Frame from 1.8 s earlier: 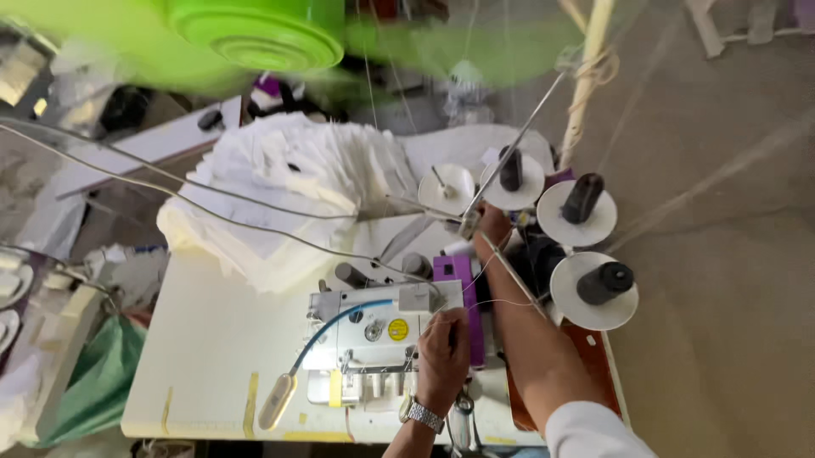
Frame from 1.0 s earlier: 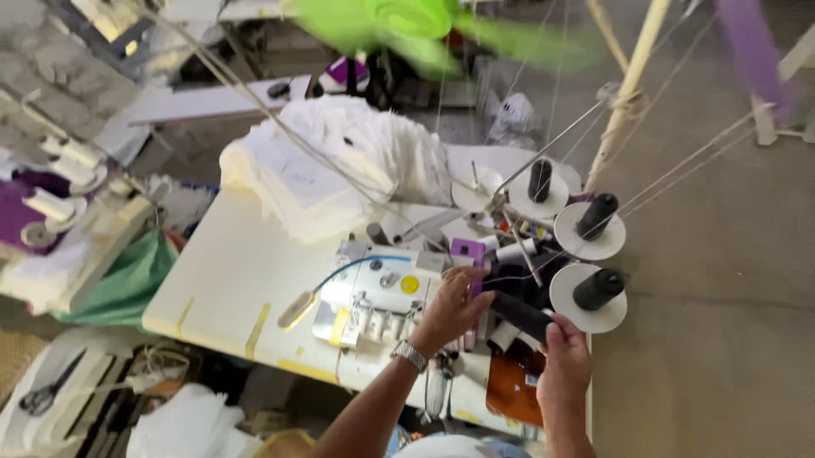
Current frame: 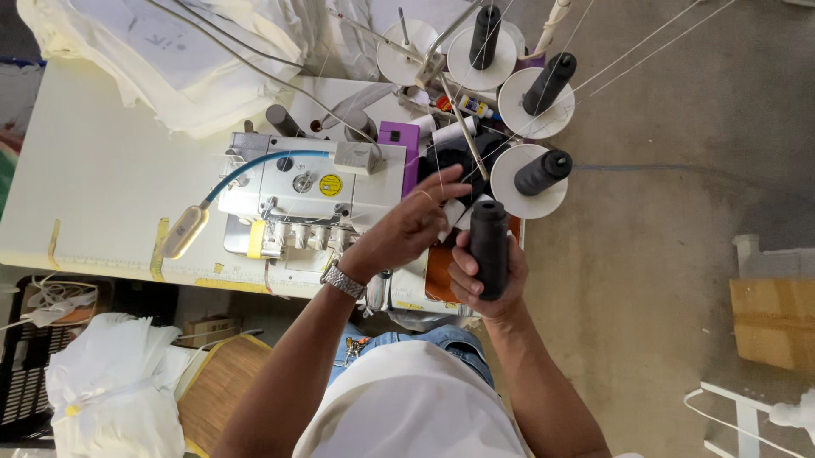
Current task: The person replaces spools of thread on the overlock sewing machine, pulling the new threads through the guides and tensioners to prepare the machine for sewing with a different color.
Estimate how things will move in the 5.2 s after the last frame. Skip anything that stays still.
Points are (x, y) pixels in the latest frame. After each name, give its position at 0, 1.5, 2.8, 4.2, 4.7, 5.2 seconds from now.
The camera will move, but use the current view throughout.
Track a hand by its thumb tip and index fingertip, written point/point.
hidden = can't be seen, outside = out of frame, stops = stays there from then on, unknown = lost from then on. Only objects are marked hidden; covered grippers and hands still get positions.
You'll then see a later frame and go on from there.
black thread cone: (489, 248) (399, 30) stops
left hand: (443, 221)/(468, 192) (379, 225)/(396, 237) (364, 243)/(377, 250) (387, 200)/(388, 189) (150, 417)/(153, 402) (389, 207)/(382, 192)
right hand: (518, 240)/(461, 237) (386, 44)/(400, 18) (394, 225)/(389, 220) (387, 188)/(385, 185) (401, 187)/(401, 193) (396, 184)/(390, 185)

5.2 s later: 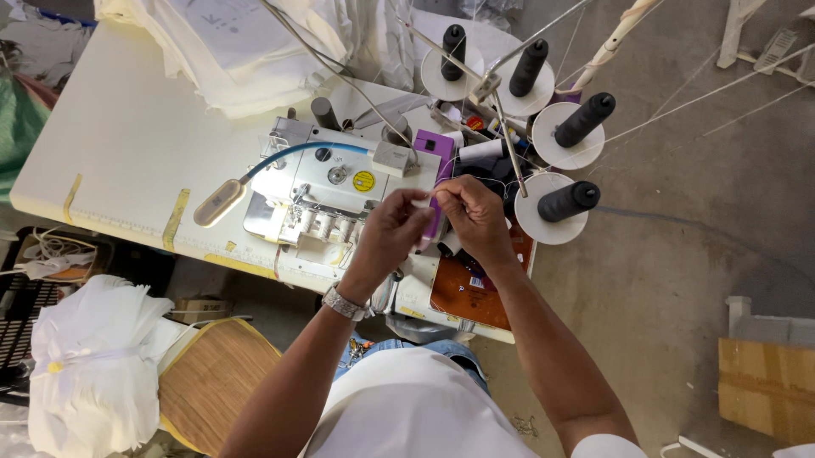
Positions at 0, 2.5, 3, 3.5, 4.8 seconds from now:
white thread spool: (481, 150) (480, 127) hidden hidden (484, 112)
right hand: (440, 190)/(433, 190) (443, 123)/(440, 124) (453, 126)/(461, 112) (463, 144)/(474, 131) (514, 242)/(521, 238)

